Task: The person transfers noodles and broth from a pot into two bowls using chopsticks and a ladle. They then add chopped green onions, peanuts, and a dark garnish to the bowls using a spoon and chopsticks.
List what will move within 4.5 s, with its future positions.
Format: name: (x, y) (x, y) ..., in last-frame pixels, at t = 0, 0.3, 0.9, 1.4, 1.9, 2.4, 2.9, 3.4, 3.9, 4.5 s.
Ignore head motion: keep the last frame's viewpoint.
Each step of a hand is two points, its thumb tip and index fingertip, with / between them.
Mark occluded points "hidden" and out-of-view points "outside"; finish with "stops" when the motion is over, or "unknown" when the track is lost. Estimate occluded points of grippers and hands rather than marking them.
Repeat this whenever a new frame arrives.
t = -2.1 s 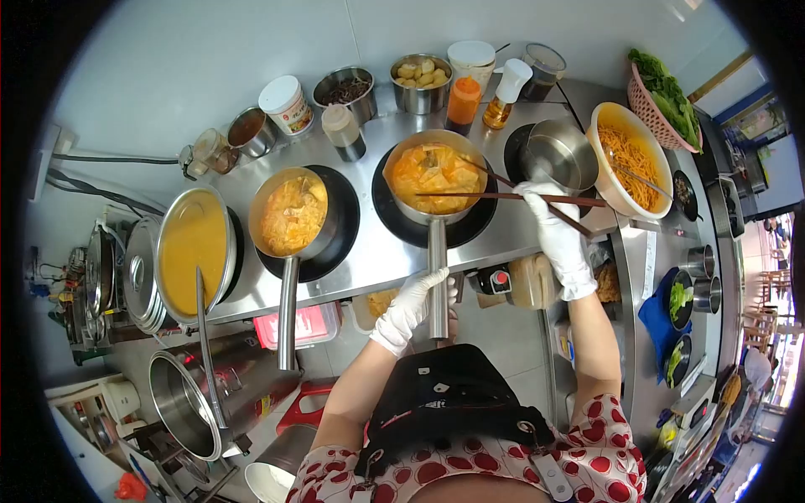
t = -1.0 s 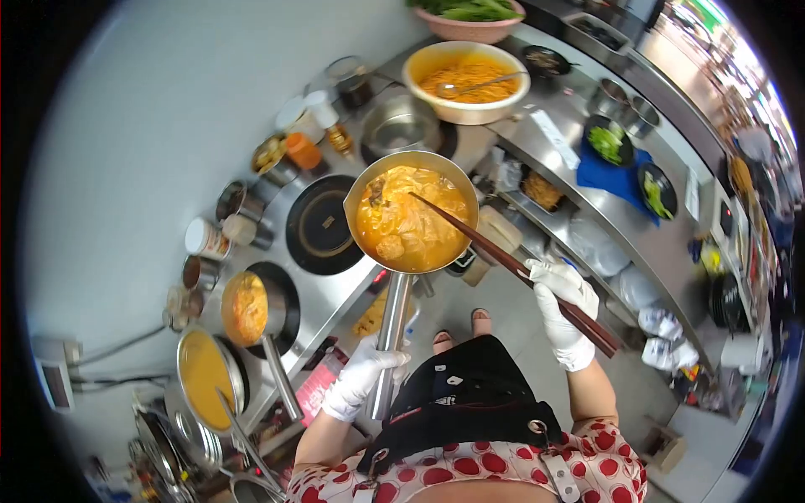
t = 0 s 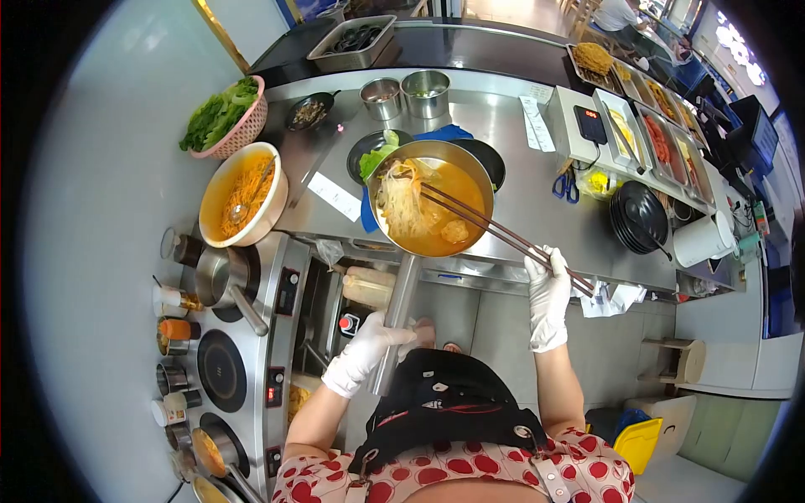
steel saucepan with long handle: (430, 200) (433, 159) (427, 128) (437, 128) (443, 135) (454, 140) (437, 133) (430, 130) stops
pair of long brown chopsticks: (506, 236) (510, 207) (534, 161) (548, 144) (553, 157) (525, 165) (538, 156) (566, 175) (570, 177) (576, 175)
left hand: (411, 335)/(413, 325) (404, 276)/(405, 270) (397, 222)/(396, 218) (421, 226)/(420, 223) (435, 237)/(433, 235) (449, 244)/(446, 241) (430, 233)/(425, 231) (409, 224)/(405, 218) (408, 221)/(402, 211) (408, 219)/(403, 207)
right hand: (558, 251)/(551, 249) (561, 225)/(555, 223) (563, 166)/(561, 161) (573, 155)/(572, 151) (565, 159)/(564, 158) (567, 171)/(559, 170) (585, 163)/(576, 161) (610, 182)/(601, 179) (597, 176)/(592, 176) (606, 170)/(600, 172)

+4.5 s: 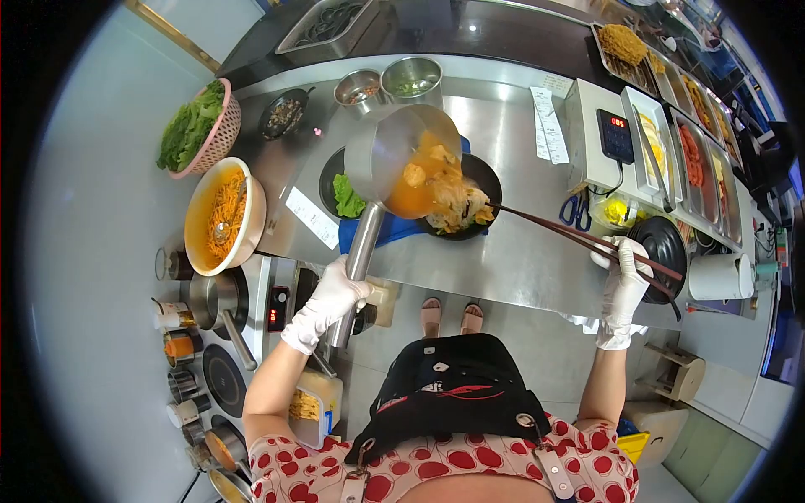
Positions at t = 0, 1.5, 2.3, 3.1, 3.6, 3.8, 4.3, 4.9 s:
steel saucepan with long handle: (401, 163) (408, 167) (428, 178) (429, 170) (434, 168) (433, 169) (420, 168) (422, 165)
pair of long brown chopsticks: (585, 240) (571, 241) (538, 216) (528, 217) (537, 206) (546, 237) (546, 245) (560, 220)
left hand: (371, 289)/(368, 268) (372, 287)/(365, 269) (389, 315)/(396, 302) (390, 313)/(395, 298) (395, 311)/(399, 297) (396, 312)/(397, 297) (389, 300)/(386, 282) (383, 290)/(376, 272)
right hand: (625, 241)/(616, 239) (573, 232)/(572, 232) (558, 230)/(557, 219) (548, 228)/(545, 218) (552, 218)/(550, 206) (555, 244)/(553, 233) (558, 248)/(557, 240) (576, 230)/(574, 221)

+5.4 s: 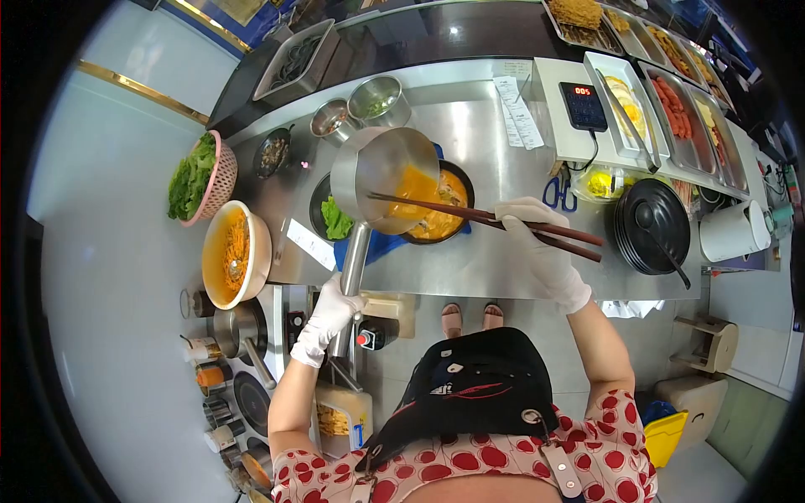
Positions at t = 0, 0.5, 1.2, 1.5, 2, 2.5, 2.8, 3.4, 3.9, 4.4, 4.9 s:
steel saucepan with long handle: (385, 181) (387, 176) (386, 172) (393, 170) (395, 164) (403, 157) (391, 156) (389, 156) (396, 150) (326, 214) (210, 408)
pair of long brown chopsticks: (488, 219) (489, 225) (498, 210) (510, 233) (541, 255) (538, 265) (511, 250) (515, 234) (517, 243) (551, 221) (431, 203)
left hand: (364, 300)/(359, 282) (358, 296)/(353, 278) (353, 295)/(346, 275) (352, 294)/(339, 278) (352, 293)/(341, 274) (347, 291)/(337, 272) (347, 292)/(333, 272) (349, 291)/(335, 273) (351, 287)/(337, 268) (343, 365)/(345, 352) (258, 453)/(261, 445)
right hand: (503, 224)/(500, 216) (498, 227)/(493, 219) (506, 220)/(504, 210) (515, 244)/(514, 233) (546, 262)/(546, 255) (539, 275)/(541, 265) (509, 256)/(510, 249) (519, 235)/(519, 230) (521, 251)/(522, 241) (562, 216)/(552, 209) (503, 216)/(503, 194)

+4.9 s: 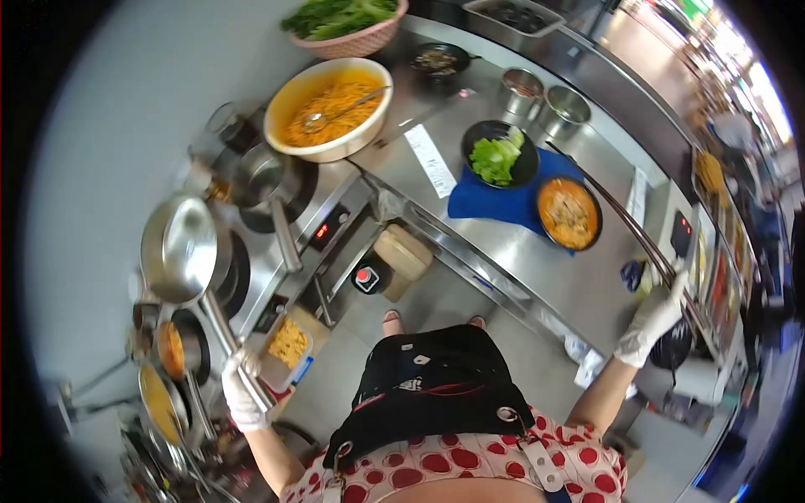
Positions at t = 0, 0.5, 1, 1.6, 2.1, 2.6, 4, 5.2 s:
steel saucepan with long handle: (186, 251) (208, 278) stops
pair of long brown chopsticks: (631, 229) (574, 224) (570, 142) (161, 339) (155, 382) (167, 387) (166, 325) (165, 332)
left hand: (238, 351)/(242, 340) (226, 332)/(230, 332) (200, 363)/(201, 363) (195, 427)/(192, 432) (198, 417)/(204, 413) (200, 417)/(207, 414) (199, 413)/(206, 407) (199, 413)/(205, 407)
right hand: (680, 273)/(676, 260) (604, 235)/(601, 231) (632, 195)/(627, 181) (163, 329)/(162, 329) (166, 388)/(156, 386) (180, 401)/(173, 399) (163, 309)/(165, 307) (162, 319)/(164, 316)

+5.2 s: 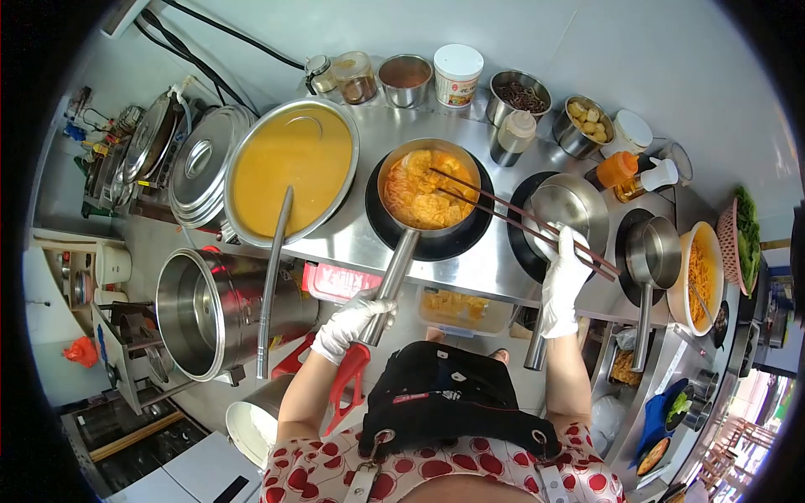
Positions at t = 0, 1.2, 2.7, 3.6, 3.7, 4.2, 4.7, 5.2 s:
steel saucepan with long handle: (429, 187) (429, 187) (485, 189) (580, 229) (619, 251) (696, 378) (700, 418) (711, 404)
pair of long brown chopsticks: (526, 221) (523, 202) (586, 241) (688, 364) (690, 386) (683, 481) (695, 484) (699, 475)
left hand: (392, 303)/(398, 299) (395, 306)/(400, 296) (419, 340)/(422, 323) (459, 381)/(460, 360) (492, 399)/(494, 374) (622, 452)/(623, 436) (660, 443)/(660, 434) (685, 413)/(685, 408)
right hand: (564, 231)/(560, 225) (568, 202)/(563, 202) (649, 280)/(643, 277) (709, 422)/(707, 410) (708, 436)/(705, 423) (679, 482)/(685, 479) (690, 487)/(695, 484) (699, 476)/(700, 475)

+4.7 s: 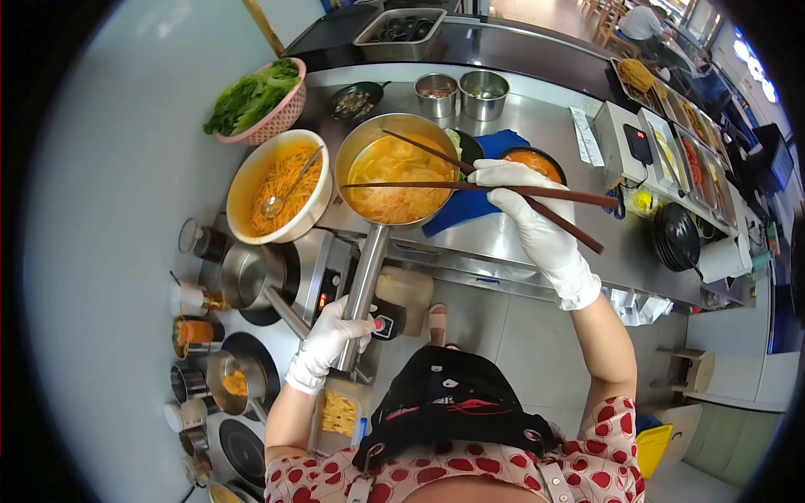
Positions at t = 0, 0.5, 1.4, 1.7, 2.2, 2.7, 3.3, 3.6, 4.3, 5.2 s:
steel saucepan with long handle: (396, 172) (401, 121) (411, 112) (413, 118) (414, 118) (418, 120) (428, 123) (424, 120) (428, 119) (422, 112)
pair of long brown chopsticks: (481, 181) (498, 133) (514, 146) (522, 151) (532, 154) (542, 156) (553, 167) (546, 160) (519, 167) (523, 161)
left hand: (373, 326)/(375, 309) (362, 242)/(366, 232) (374, 217)/(369, 209) (377, 220)/(371, 211) (375, 219)/(368, 206) (371, 221)/(359, 206) (362, 218)/(356, 200) (357, 215)/(350, 194) (360, 211)/(352, 187) (353, 207)/(346, 183)
right hand: (489, 198)/(482, 182) (501, 135)/(500, 131) (547, 145)/(543, 144) (552, 148)/(548, 147) (563, 150)/(558, 150) (576, 153)/(569, 153) (581, 163)/(575, 164) (564, 160)/(562, 161) (518, 167)/(519, 167) (528, 173)/(527, 164)

